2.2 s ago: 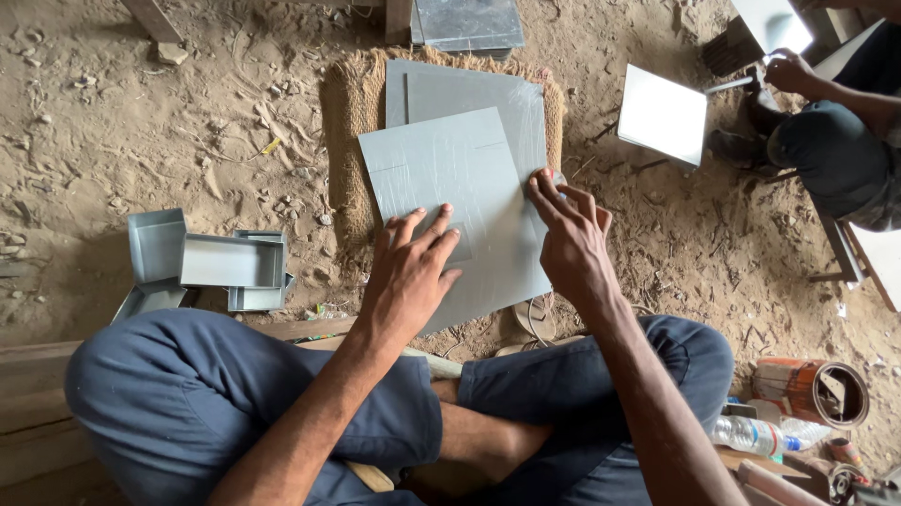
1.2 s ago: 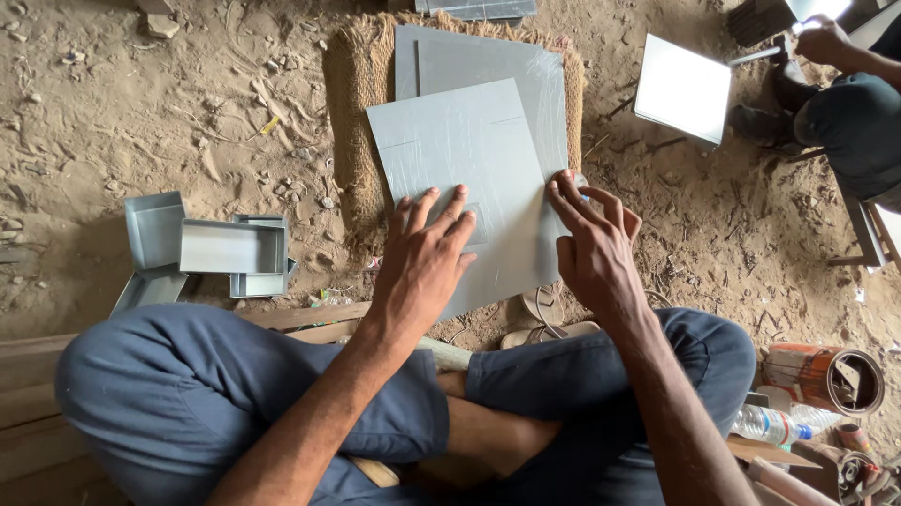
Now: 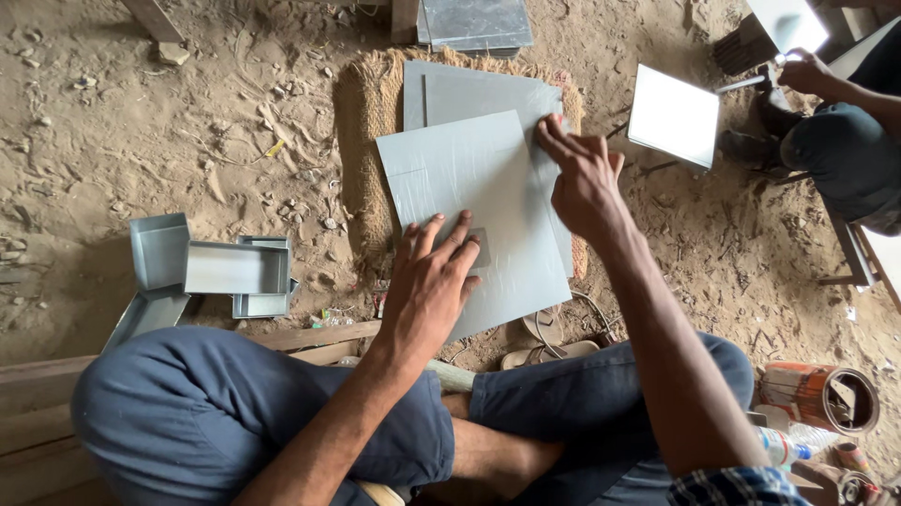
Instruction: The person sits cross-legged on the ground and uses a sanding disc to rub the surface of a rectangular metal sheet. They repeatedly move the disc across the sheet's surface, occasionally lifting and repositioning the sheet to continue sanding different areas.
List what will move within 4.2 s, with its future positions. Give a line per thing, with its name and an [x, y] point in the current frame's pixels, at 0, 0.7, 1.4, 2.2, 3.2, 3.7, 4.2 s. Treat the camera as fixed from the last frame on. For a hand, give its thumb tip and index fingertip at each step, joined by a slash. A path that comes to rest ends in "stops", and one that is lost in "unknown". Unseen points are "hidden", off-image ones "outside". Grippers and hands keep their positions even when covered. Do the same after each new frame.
small orange and blue sanding disc: [553, 129] [565, 202] [585, 264] [592, 248] [584, 258] [580, 258] [568, 208]
left hand: [476, 279]/[471, 239] [477, 282]/[473, 238] [471, 279]/[466, 236] [474, 268]/[464, 227] [475, 268]/[471, 220] stops
right hand: [578, 174]/[540, 127] [583, 260]/[554, 203] [596, 324]/[574, 263] [580, 305]/[581, 246] [589, 313]/[586, 252] [588, 317]/[573, 254] [579, 261]/[563, 202]

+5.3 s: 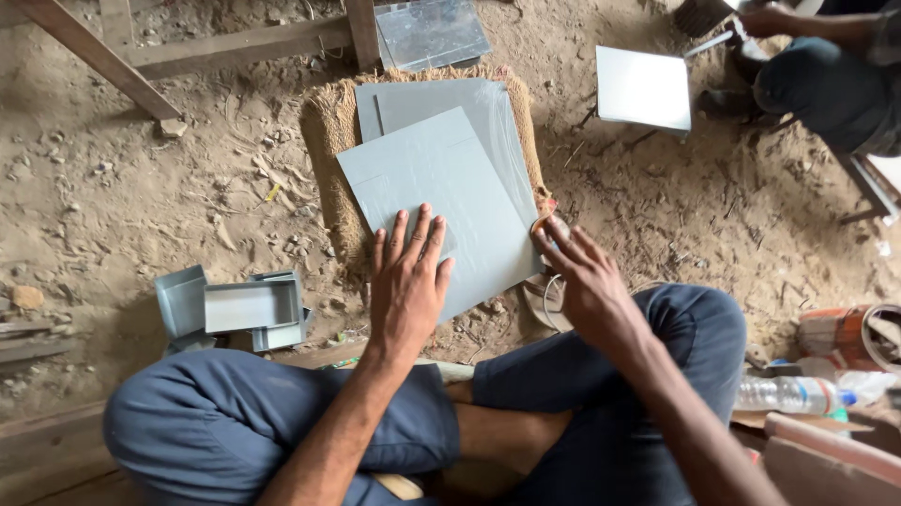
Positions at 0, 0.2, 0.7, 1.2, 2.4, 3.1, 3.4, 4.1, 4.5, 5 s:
small orange and blue sanding disc: [549, 232] [549, 237] [561, 239] [574, 241] [539, 207] [530, 200] [527, 198] [511, 151] [507, 133] [502, 109]
right hand: [577, 279]/[539, 229] [561, 277]/[540, 234] [583, 248]/[577, 232] [566, 247]/[575, 223] [532, 212]/[551, 192] [520, 208]/[565, 158] [518, 203]/[570, 157] [497, 160]/[556, 119] [495, 139]/[550, 101] [488, 114]/[543, 81]

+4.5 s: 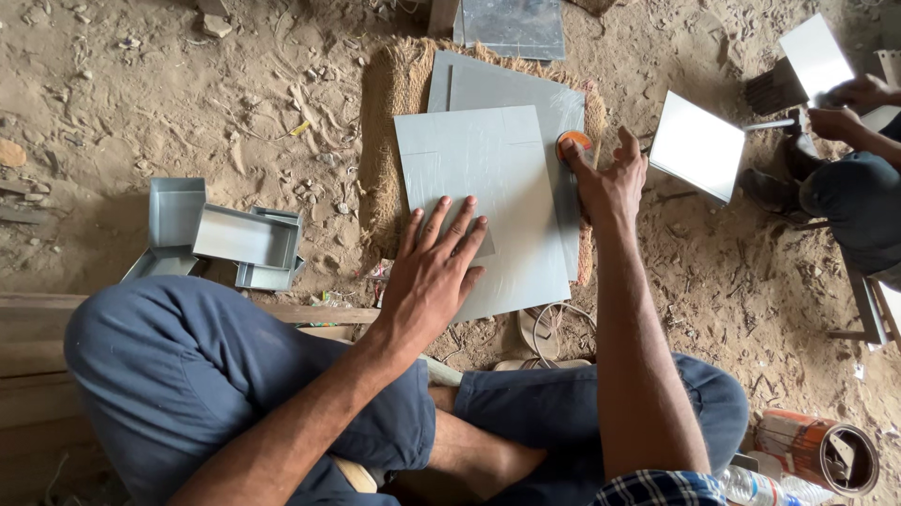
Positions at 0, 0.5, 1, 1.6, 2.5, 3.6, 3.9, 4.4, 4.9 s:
small orange and blue sanding disc: [574, 148] [577, 121] [582, 100] [565, 166] [573, 223] [580, 244] [582, 229] [576, 182] [577, 146]
right hand: [561, 151]/[628, 130] [563, 122]/[627, 107] [567, 102]/[633, 91] [551, 173]/[614, 147] [562, 234]/[607, 202] [578, 248]/[608, 221] [571, 233]/[619, 205] [564, 187]/[621, 164] [565, 149]/[619, 131]

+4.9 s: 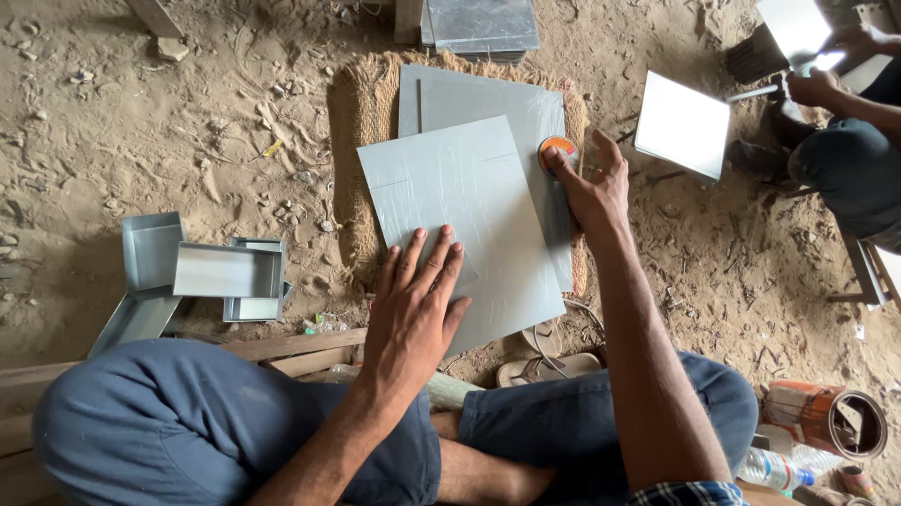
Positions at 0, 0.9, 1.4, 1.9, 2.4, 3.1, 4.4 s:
small orange and blue sanding disc: [558, 153] [555, 162] [569, 254] [588, 287] [644, 278] [610, 265] hidden
left hand: [470, 300]/[458, 244] [473, 297]/[460, 243] [468, 295]/[457, 242] [465, 287]/[453, 239] [463, 288]/[435, 248] [445, 282]/[433, 254] [382, 304]/[409, 312]
right hand: [545, 159]/[601, 133] [543, 174]/[605, 135] [560, 266]/[612, 222] [586, 286]/[589, 285] [652, 283]/[647, 277] [623, 274]/[634, 251] [460, 310]/[473, 254]

